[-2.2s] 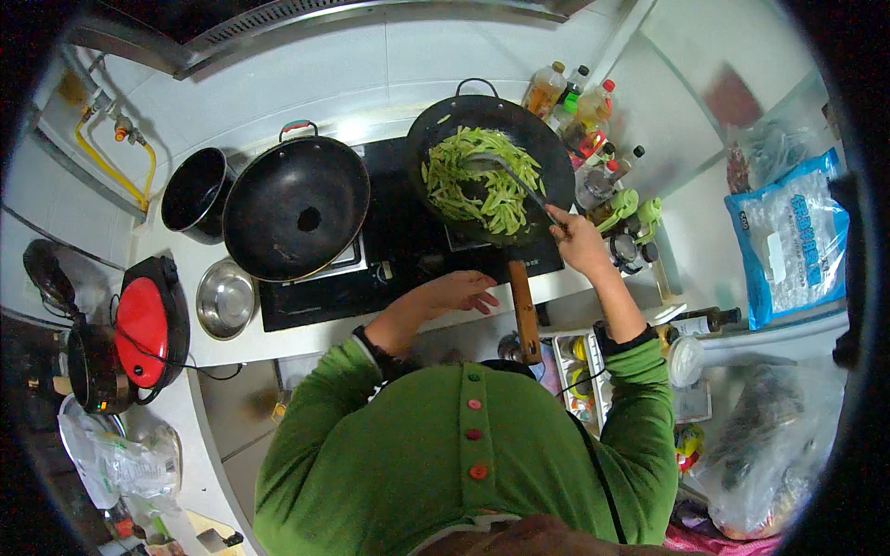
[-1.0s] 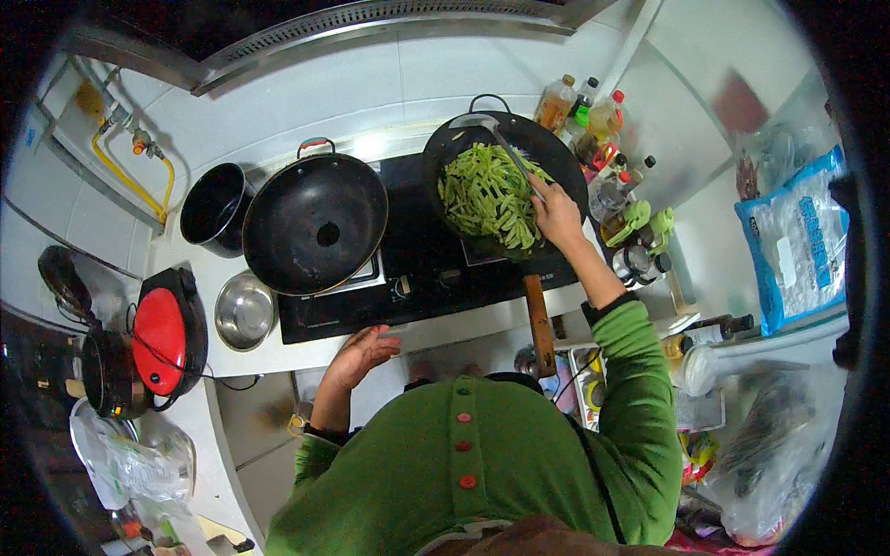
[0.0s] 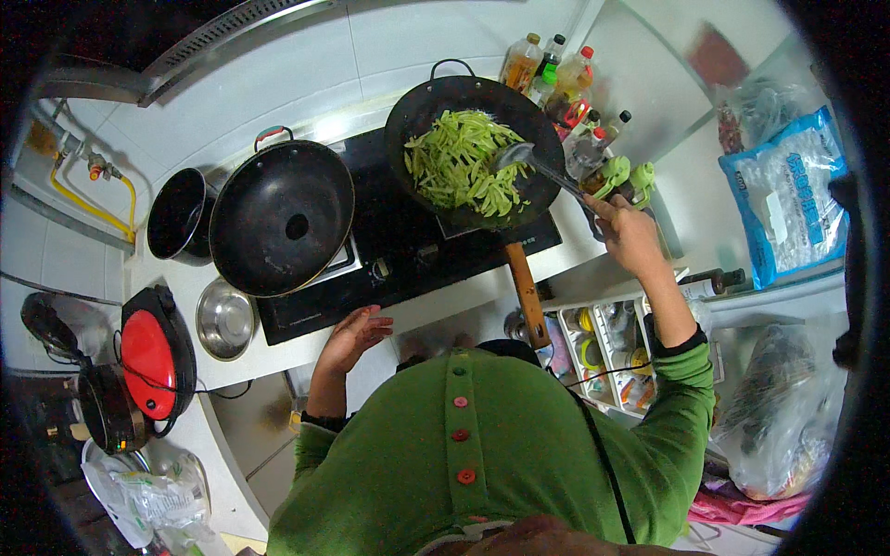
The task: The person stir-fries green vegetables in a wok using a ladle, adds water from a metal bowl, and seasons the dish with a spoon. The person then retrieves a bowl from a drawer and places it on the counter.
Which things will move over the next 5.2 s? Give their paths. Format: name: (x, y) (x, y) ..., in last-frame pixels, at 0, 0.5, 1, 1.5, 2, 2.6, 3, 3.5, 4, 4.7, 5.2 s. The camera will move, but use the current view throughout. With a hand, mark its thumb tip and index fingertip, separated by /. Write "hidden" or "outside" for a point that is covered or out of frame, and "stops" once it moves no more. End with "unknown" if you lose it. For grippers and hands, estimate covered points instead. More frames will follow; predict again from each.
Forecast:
metal ladle with black handle: (553, 175) (559, 209) (533, 206) (504, 182) (517, 185) (525, 182) (539, 186) (539, 186) (539, 186) hidden hidden
stainless steel bowl: (225, 318) (225, 318) (225, 318) (225, 318) (225, 318) (225, 318) (225, 318) (245, 349) (349, 532) outside outside
left hand: (364, 310)/(378, 307) (365, 312)/(379, 309) (366, 317)/(380, 315) (366, 314)/(380, 311) (369, 309)/(383, 308) (347, 311)/(360, 307) (258, 340)/(278, 341) (271, 369)/(278, 359) (376, 528)/(378, 518) outside outside
right hand: (604, 224)/(587, 199) (619, 248)/(603, 226) (592, 240)/(577, 223) (548, 220)/(534, 197) (562, 226)/(550, 204) (559, 226)/(551, 202) (600, 214)/(597, 195) (609, 234)/(606, 203) (454, 372)/(422, 362) outside outside

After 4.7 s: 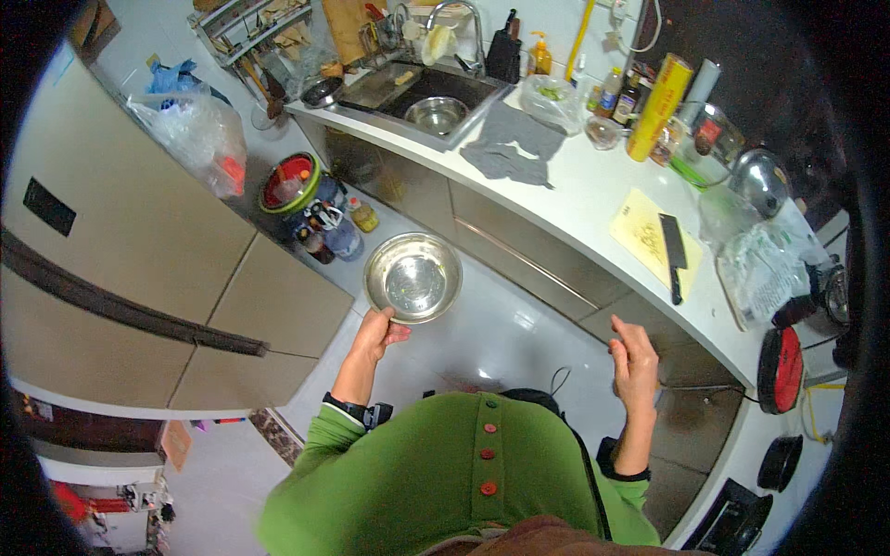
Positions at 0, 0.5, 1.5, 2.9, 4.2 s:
stainless steel bowl: (412, 278) (401, 140) (409, 72) (400, 61) (404, 67)
left hand: (393, 311)/(398, 309) (381, 179)/(385, 184) (399, 65)/(401, 72) (403, 63)/(407, 67) (408, 71)/(412, 78)
right hand: (617, 341)/(618, 322) (484, 151)/(485, 143) (437, 86)/(434, 92) (424, 74)/(422, 80) (427, 80)/(425, 85)

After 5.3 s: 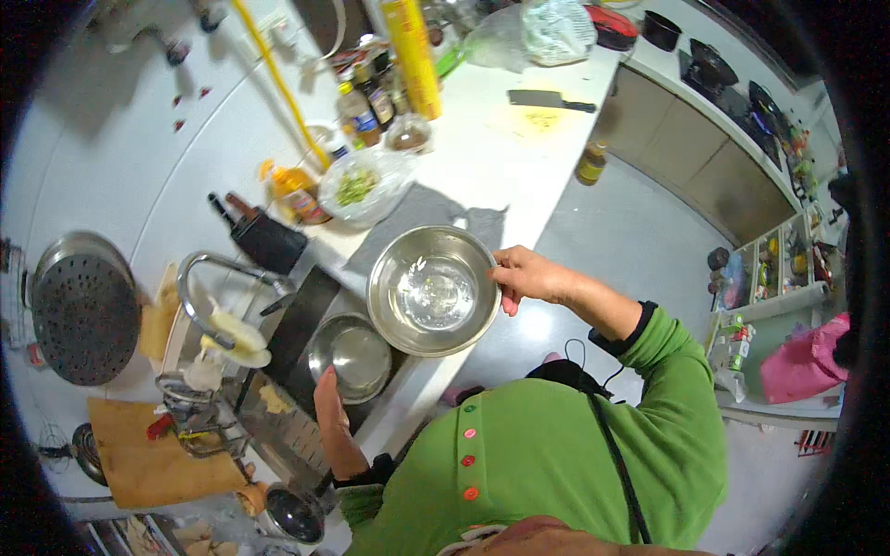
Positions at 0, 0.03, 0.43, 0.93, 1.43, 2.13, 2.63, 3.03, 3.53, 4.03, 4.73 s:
metal ladle with black handle: hidden hidden hidden (779, 141) (779, 141) (779, 141) (778, 137) (786, 134) (776, 124) stops
stainless steel bowl: (434, 291) (451, 284) (629, 224) (706, 166) (734, 135) (727, 104) stops
left hand: (327, 371)/(328, 369) (340, 363)/(339, 359) (508, 258)/(510, 256) (671, 152)/(667, 157) (717, 126)/(714, 129) (712, 93)/(712, 95) (717, 91)/(717, 93) (722, 94)/(720, 95) stops
right hand: (486, 276)/(479, 283) (508, 268)/(499, 275) (669, 234)/(658, 239) (733, 188)/(727, 193) (754, 154)/(751, 159) (789, 139)/(790, 139) (786, 153)/(787, 149) (789, 139)/(790, 147) (790, 139)/(789, 133) (787, 140)/(787, 138) (788, 133)/(787, 130)

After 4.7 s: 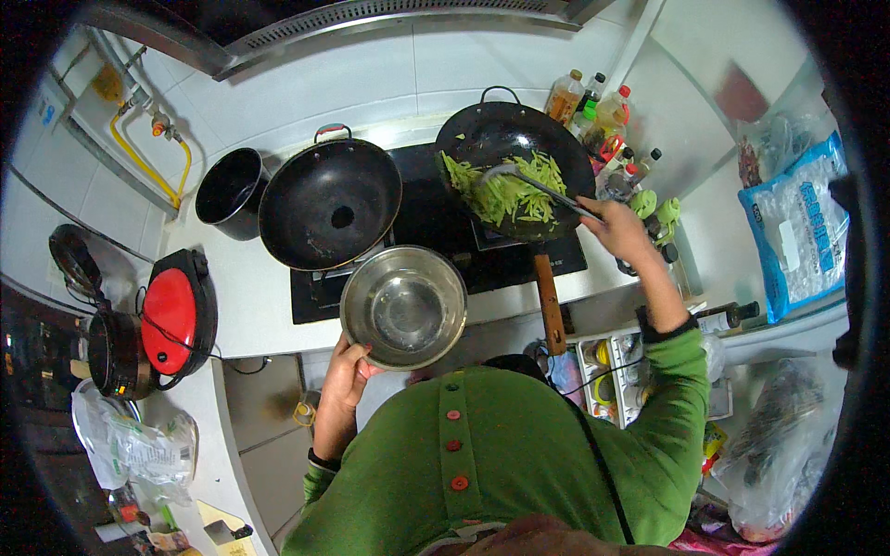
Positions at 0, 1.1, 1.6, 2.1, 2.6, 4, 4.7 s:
metal ladle with black handle: (545, 190) (561, 201) (562, 183) (530, 178) (588, 203) (568, 150) (557, 197)
left hand: (366, 347)/(366, 323) (367, 339)/(370, 318) (373, 337)/(375, 315) (369, 337)/(370, 312) (376, 334)/(379, 311) (375, 341)/(374, 315) (377, 331)/(382, 309)
right hand: (584, 219)/(581, 200) (607, 229)/(597, 208) (589, 216)/(590, 201) (561, 209)/(559, 198) (624, 234)/(616, 217) (587, 196)/(591, 181) (583, 236)/(582, 213)

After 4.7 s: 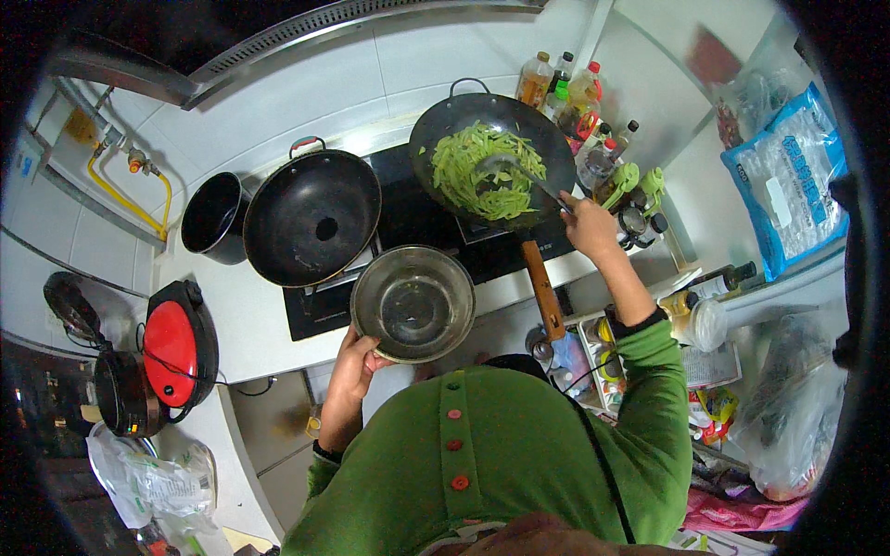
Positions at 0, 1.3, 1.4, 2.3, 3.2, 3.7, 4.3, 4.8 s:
metal ladle with black handle: (537, 182) (530, 210) stops
stainless steel bowl: (413, 303) (421, 302) (424, 304) (421, 318) (421, 323) (422, 323) (422, 312) (430, 308)
round seasoning jar lid: (633, 221) (633, 221) (630, 221) (579, 238) stops
left hand: (375, 337)/(377, 316) (387, 339)/(388, 321) (395, 344)/(394, 325) (406, 367)/(399, 350) (404, 370)/(396, 357) (407, 370)/(401, 357) (402, 358)/(396, 341) (406, 353)/(400, 332)
right hand: (568, 217)/(565, 195) (625, 231)/(650, 224) (623, 226)/(650, 218) (566, 249)/(587, 227) (631, 219)/(629, 216) (628, 221)/(627, 223) (643, 230)/(643, 229) (643, 212)/(642, 211)

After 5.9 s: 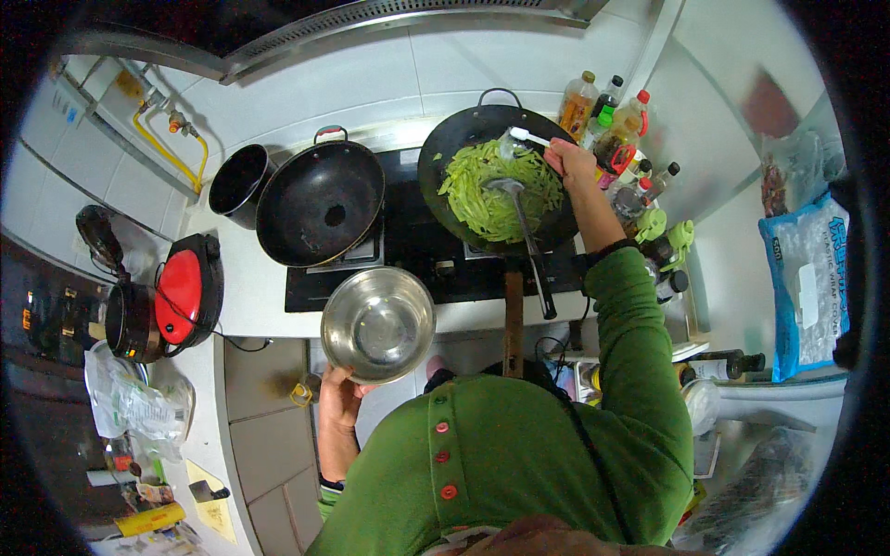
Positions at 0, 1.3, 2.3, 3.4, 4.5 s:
stainless steel bowl: (378, 325) (430, 289) (396, 296) (408, 294) (397, 302)
round seasoning jar lid: (594, 277) (594, 277) (594, 277) (594, 277) (621, 273)
small white seasoning spoon: (530, 138) (644, 247) (564, 147) (653, 278) hidden
left hand: (349, 366)/(353, 348) (385, 319)/(396, 298) (359, 331)/(367, 314) (368, 328)/(377, 307) (358, 335)/(365, 318)
right hand: (554, 144)/(553, 140) (663, 265)/(662, 259) (589, 158)/(587, 154) (663, 279)/(665, 280) (610, 284)/(630, 262)

